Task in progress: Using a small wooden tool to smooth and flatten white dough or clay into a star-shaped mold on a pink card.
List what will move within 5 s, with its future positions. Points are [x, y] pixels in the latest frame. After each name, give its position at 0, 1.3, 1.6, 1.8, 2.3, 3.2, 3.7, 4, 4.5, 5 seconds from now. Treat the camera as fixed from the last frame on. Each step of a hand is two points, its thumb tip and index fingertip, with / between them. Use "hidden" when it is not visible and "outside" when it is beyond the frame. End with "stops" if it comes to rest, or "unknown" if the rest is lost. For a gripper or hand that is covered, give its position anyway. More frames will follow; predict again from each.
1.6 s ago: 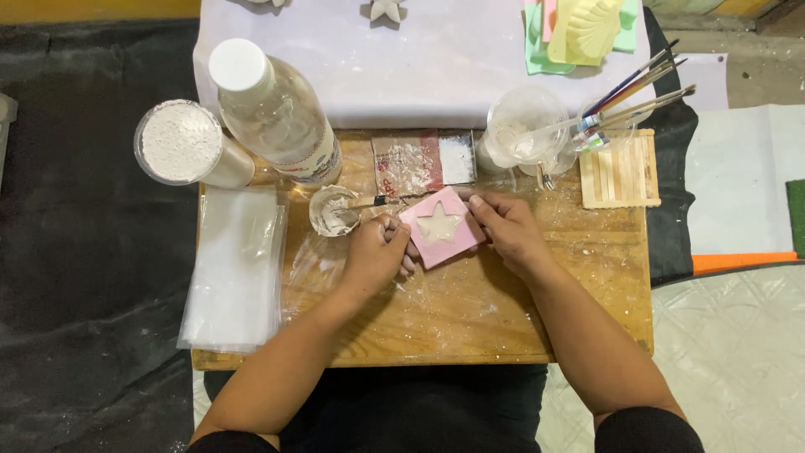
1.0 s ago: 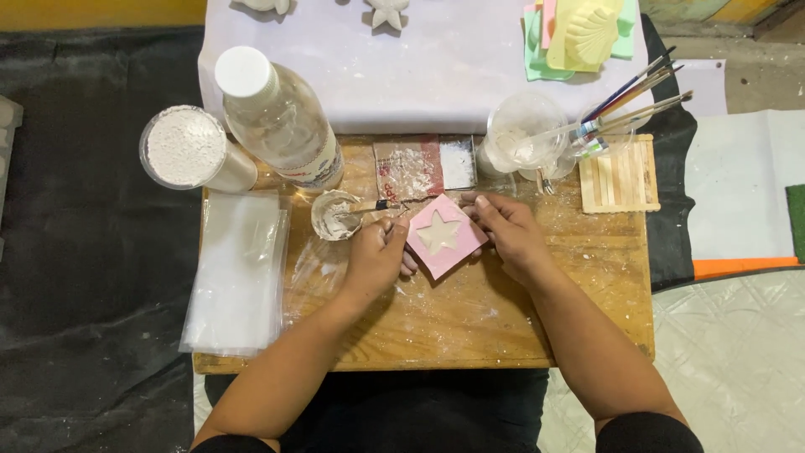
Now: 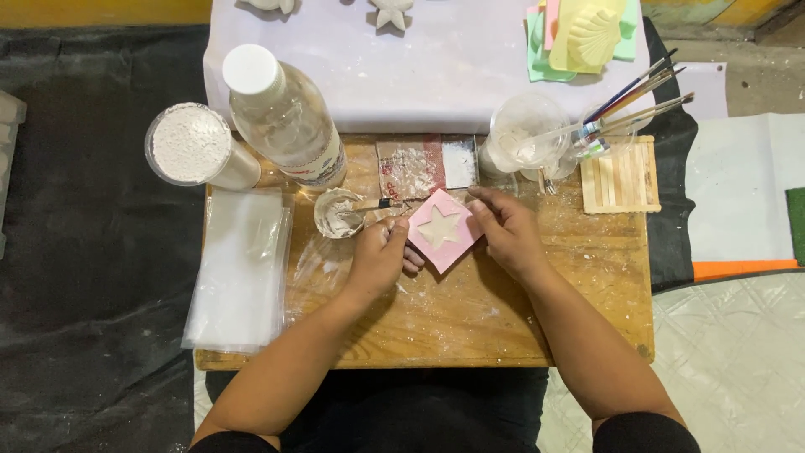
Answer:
left hand: [400, 224]/[411, 226] [401, 226]/[413, 224] [402, 226]/[413, 224] [403, 225]/[414, 224] [402, 226]/[411, 224] [404, 221]/[407, 211] [403, 231]/[407, 223] [398, 226]/[404, 213] [401, 225]/[402, 208] [406, 225]/[402, 206]
right hand: [478, 201]/[473, 193] [424, 270]/[427, 234] [431, 268]/[436, 230] [418, 266]/[417, 230] [430, 264]/[435, 235] [474, 210]/[466, 207] [469, 215]/[459, 222] [477, 212]/[467, 210] [469, 221]/[458, 234] [477, 203]/[460, 225]

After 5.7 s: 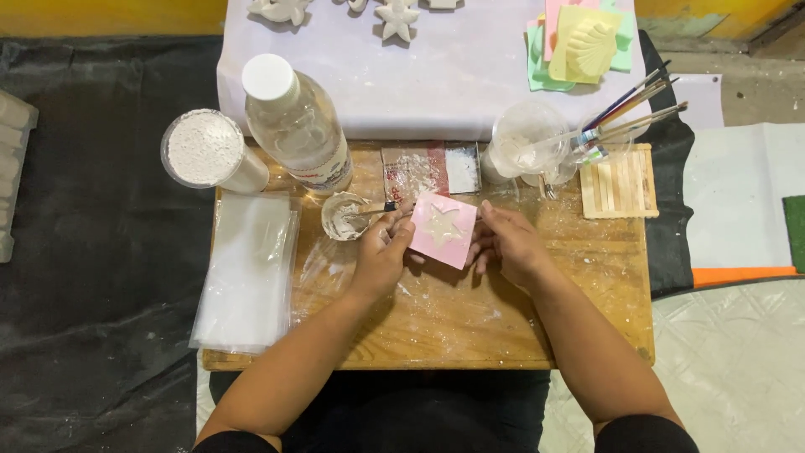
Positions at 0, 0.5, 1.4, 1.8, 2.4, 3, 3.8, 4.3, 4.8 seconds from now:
pink star-shaped silicone mold: [443, 229] [443, 233] [447, 232] [443, 234] [439, 231] [448, 225] [452, 232] [448, 225] [448, 247]
left hand: [410, 224]/[409, 206] [411, 225]/[413, 208] [411, 236]/[407, 214] [407, 236]/[403, 214] [416, 242]/[407, 215] [409, 241]/[404, 222] [410, 233]/[399, 214] [414, 239]/[397, 215] [415, 245]/[399, 223]
right hand: [482, 203]/[461, 224] [482, 209]/[470, 224] [481, 213]/[465, 231] [477, 216]/[465, 235] [473, 214]/[464, 216] [475, 214]/[467, 235] stops

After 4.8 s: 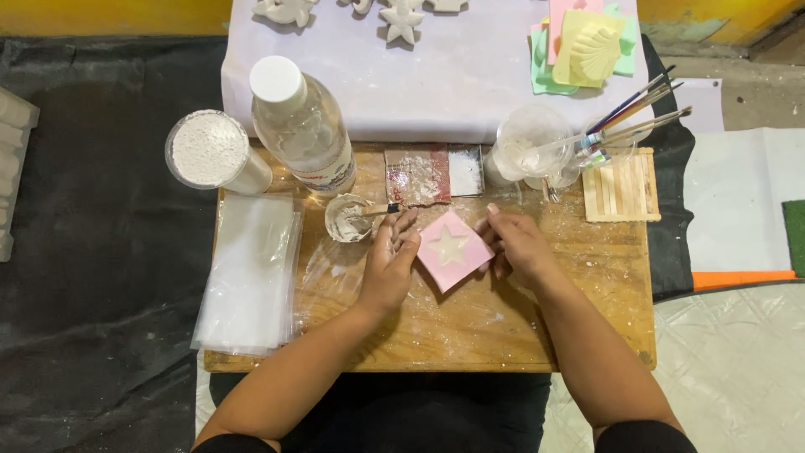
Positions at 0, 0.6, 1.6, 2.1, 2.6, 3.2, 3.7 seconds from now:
pink star-shaped silicone mold: [452, 249] [446, 234] stops
clear plastic spoon: [550, 146] [550, 146] [550, 146] [550, 146] [551, 144] [569, 140] [569, 174]
left hand: [419, 247]/[403, 225] [412, 249]/[399, 227] [414, 241]/[405, 214] [433, 252]/[408, 210] [463, 291]/[413, 212] [455, 282]/[407, 208] [453, 276]/[406, 205]
right hand: [490, 213]/[476, 238] [481, 212]/[465, 234] [485, 217]/[479, 229] [511, 217]/[529, 232] [558, 135]/[557, 142] [634, 121]/[618, 139] [636, 165]/[624, 169]

